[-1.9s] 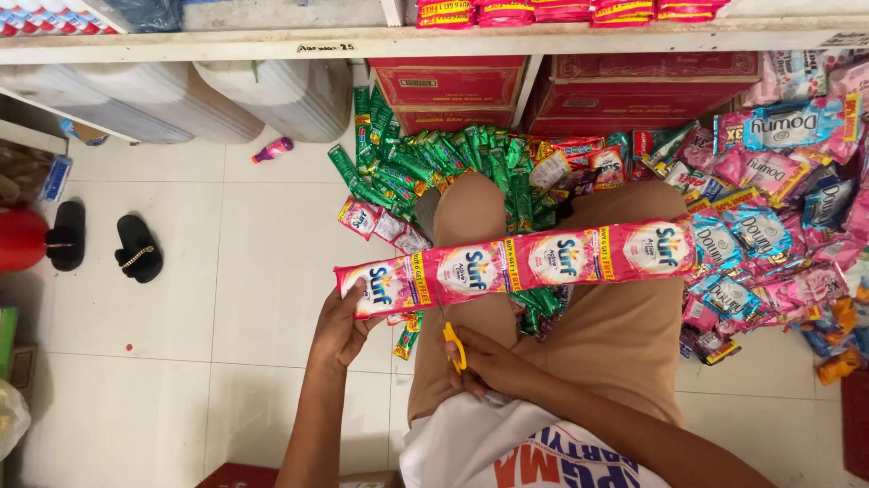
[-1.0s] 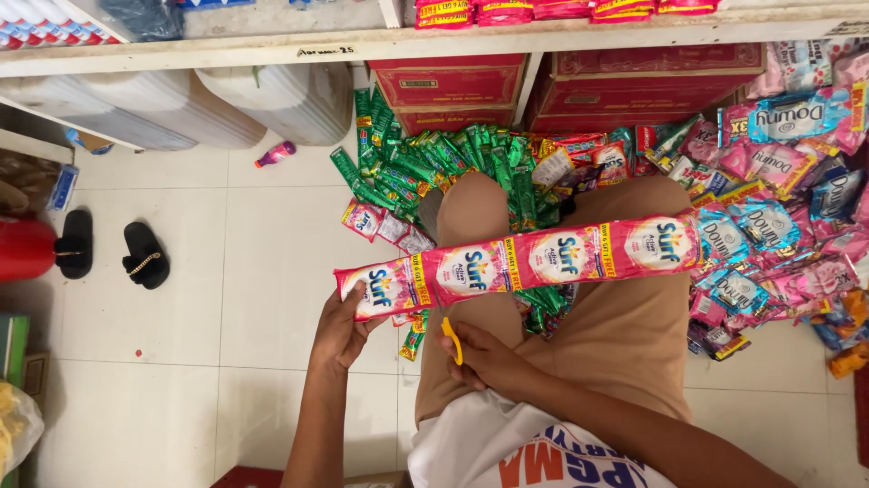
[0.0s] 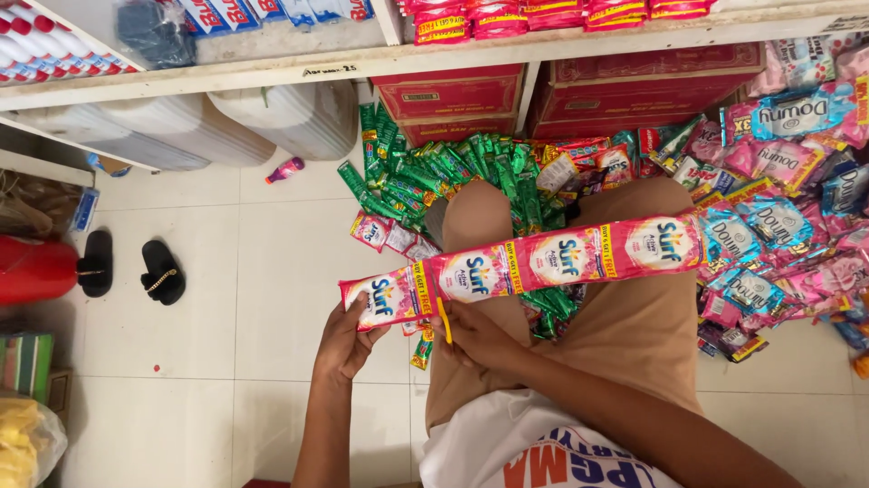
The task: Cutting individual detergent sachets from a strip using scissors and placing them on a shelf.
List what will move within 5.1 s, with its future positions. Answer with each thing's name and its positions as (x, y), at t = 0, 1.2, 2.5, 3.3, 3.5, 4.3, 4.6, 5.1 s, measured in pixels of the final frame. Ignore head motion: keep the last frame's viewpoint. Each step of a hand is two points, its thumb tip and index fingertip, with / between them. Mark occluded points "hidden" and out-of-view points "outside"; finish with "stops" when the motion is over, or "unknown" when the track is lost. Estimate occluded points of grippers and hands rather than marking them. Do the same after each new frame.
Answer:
yellow-handled scissors: (443, 316) (447, 305) (450, 374) (487, 379) (487, 379) (487, 379) (487, 379) hidden
strip of pink Surf sachets: (561, 256) (566, 257) (656, 238) stops
pink Surf sachet: (384, 297) (394, 305) (408, 276) (532, 292) (570, 283) (590, 260) (603, 264) (591, 230)
pink Surf sachet: (563, 256) (566, 257) (594, 257) hidden hidden hidden hidden hidden
left hand: (361, 293)/(372, 288) (373, 303)/(382, 298) (388, 283)/(391, 270) (501, 310)/(502, 302) (487, 354)/(483, 308) (569, 295)/(549, 220) (590, 272)/(594, 257) (586, 238)/(587, 218)
right hand: (436, 320)/(434, 328) (440, 311)/(435, 314) (481, 390)/(466, 387) (551, 268)/(542, 261) (587, 265)/(577, 258) (605, 242)/(593, 241) (630, 228)/(615, 228) (612, 260)/(600, 259)

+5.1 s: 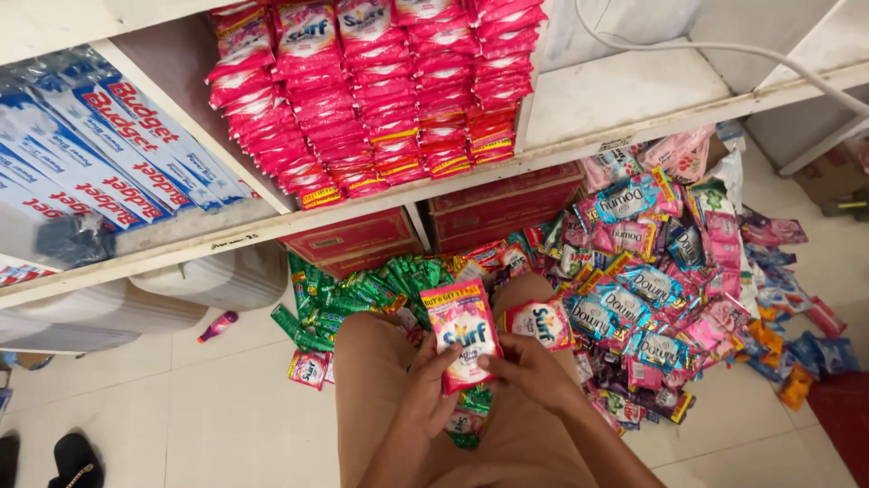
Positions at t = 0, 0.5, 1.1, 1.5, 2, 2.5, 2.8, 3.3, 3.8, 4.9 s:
strip of pink Surf sachets: (538, 325) (538, 325) (538, 325) (538, 325) (538, 325) (538, 325) (538, 325) (538, 325) (538, 325) (493, 336)
pink Surf sachet: (463, 335) (470, 329) (367, 28) outside outside outside outside outside hidden hidden
left hand: (456, 344)/(457, 325) (461, 332)/(463, 312) (366, 42)/(355, 11) outside outside outside outside outside (449, 328)/(451, 322) (375, 320)/(391, 312)
right hand: (480, 360)/(476, 359) (496, 337)/(493, 347) (500, 359)/(500, 347) (501, 362)/(500, 346) (499, 359)/(497, 349) (499, 365)/(495, 353) (500, 366)/(496, 354) (499, 365)/(495, 352) outside/(387, 487) outside

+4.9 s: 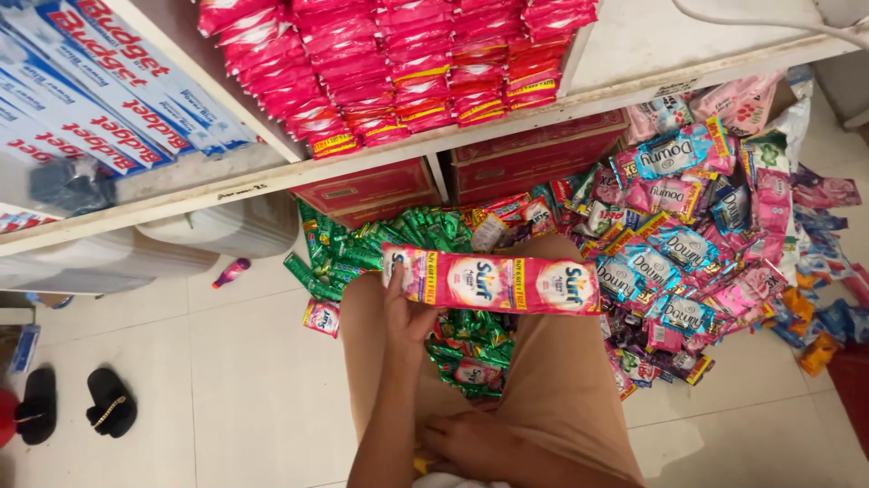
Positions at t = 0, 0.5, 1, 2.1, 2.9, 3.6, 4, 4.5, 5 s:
yellow-handled scissors: (421, 464) (461, 427) (449, 423) (443, 412) (432, 390) (428, 368) (429, 360) (409, 402) (389, 463)
strip of pink Surf sachets: (523, 285) (496, 302) (494, 316) (498, 313) (499, 310) (499, 308) (568, 291) stops
pink Surf sachet: (410, 275) (376, 323) (375, 354) (380, 357) (380, 354) (379, 355) (383, 356) (324, 385) (308, 374)
pink Surf sachet: (482, 282) (462, 309) (460, 329) (461, 328) (461, 326) (460, 323) (516, 305) stops
left hand: (397, 264)/(414, 256) (360, 322)/(372, 308) (356, 357)/(373, 334) (359, 361)/(375, 338) (360, 360)/(378, 337) (361, 361)/(375, 338) (363, 361)/(379, 340) (319, 387)/(316, 368) (289, 375)/(286, 353)
right hand: (432, 472)/(418, 444) (464, 442)/(457, 409) (450, 428)/(448, 421) (446, 424)/(442, 409) (433, 393)/(431, 384) (427, 371)/(423, 365) (428, 363)/(424, 361) (430, 402)/(433, 388) (424, 460)/(417, 452)

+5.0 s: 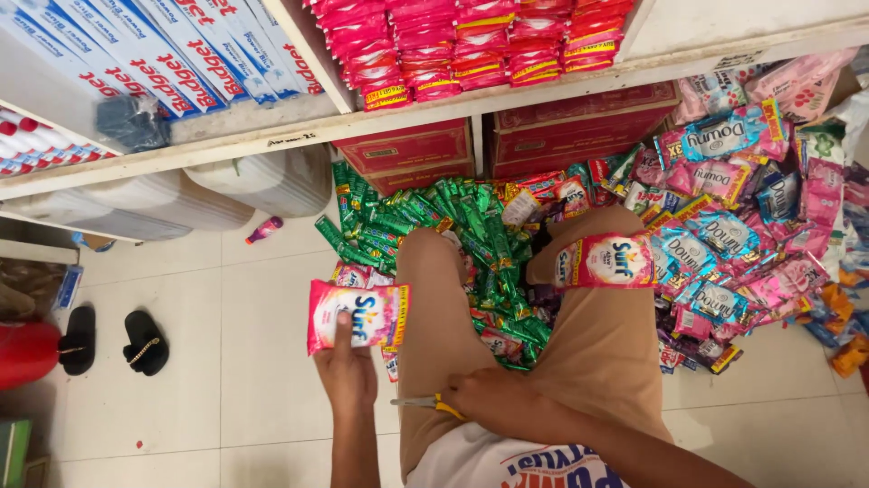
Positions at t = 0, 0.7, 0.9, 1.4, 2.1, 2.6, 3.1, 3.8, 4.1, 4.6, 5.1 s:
yellow-handled scissors: (437, 404) (463, 393) (463, 393) (463, 393) (463, 393) (463, 393) hidden hidden hidden hidden hidden
strip of pink Surf sachets: (603, 262) (603, 262) (603, 262) (603, 262) (603, 262) (661, 220) (707, 181) (702, 179) (713, 172) stops
pink Surf sachet: (358, 317) (463, 303) (481, 309) (522, 324) (528, 283) (511, 26) outside outside stops
left hand: (342, 315)/(337, 295) (438, 314)/(440, 293) (441, 310)/(449, 297) (485, 315)/(505, 291) (515, 282)/(520, 274) (480, 62)/(474, 29) outside outside outside outside outside
right hand: (465, 409)/(457, 402) (500, 292)/(494, 287) (509, 279)/(504, 277) (521, 277)/(519, 280) (537, 258)/(532, 246) (592, 257)/(589, 242) (581, 270)/(581, 254) (574, 273)/(574, 261) stops

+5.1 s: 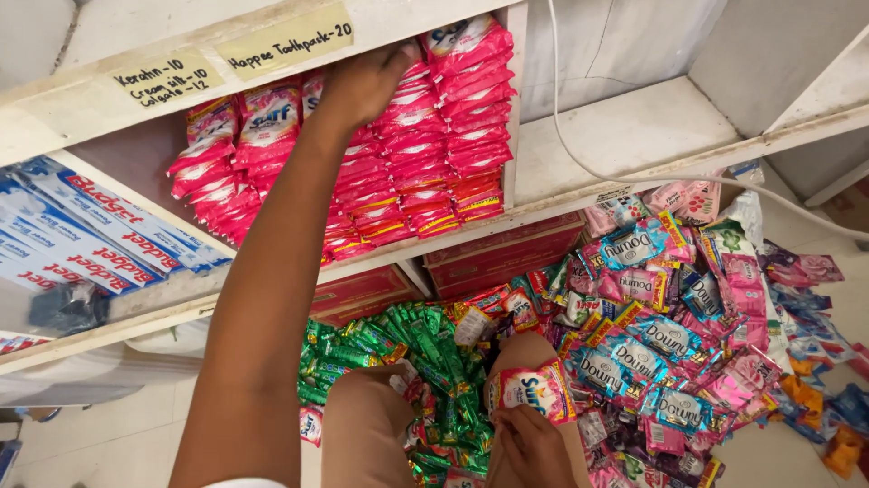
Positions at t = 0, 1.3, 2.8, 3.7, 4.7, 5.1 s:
strip of pink Surf sachets: (532, 392) (522, 385) (396, 487) (386, 480) (384, 473) (386, 471)
pink Surf sachet: hidden (460, 374) outside outside stops
left hand: (411, 50)/(402, 33) (450, 381)/(442, 370) outside outside stops
right hand: (502, 429)/(498, 416) outside outside outside outside outside

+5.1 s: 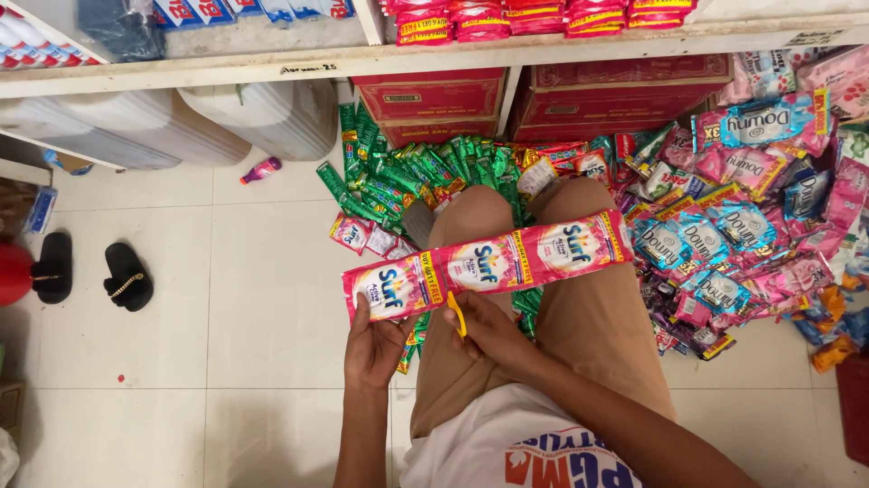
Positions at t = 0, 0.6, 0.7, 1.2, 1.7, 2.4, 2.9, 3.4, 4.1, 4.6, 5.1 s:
yellow-handled scissors: (455, 310) (456, 302) (455, 298) (458, 303) (468, 390) (481, 378) (481, 378) (481, 378) (481, 378) hidden hidden
strip of pink Surf sachets: (516, 258) (525, 259) (525, 258) (605, 244) (605, 244) (605, 244) (605, 244) (605, 244) (603, 234) stops
pink Surf sachet: (391, 289) (399, 290) (398, 291) (389, 296) (374, 288) (483, 277) (520, 278) (538, 270) (526, 160) outside outside
left hand: (358, 294)/(383, 279) (364, 295)/(389, 280) (364, 295)/(389, 281) (356, 302)/(376, 290) (351, 290)/(361, 280) (447, 281)/(457, 271) (501, 296)/(502, 278) (518, 272)/(529, 262) (519, 168)/(510, 126) outside outside
right hand: (447, 316)/(447, 314) (447, 304)/(449, 300) (448, 304)/(450, 300) (453, 313)/(455, 300) (491, 390)/(480, 378) (511, 258)/(503, 258) (538, 252)/(537, 255) (586, 237)/(564, 250) (597, 239)/(587, 232) (581, 261)/(577, 248) (574, 265)/(572, 254)

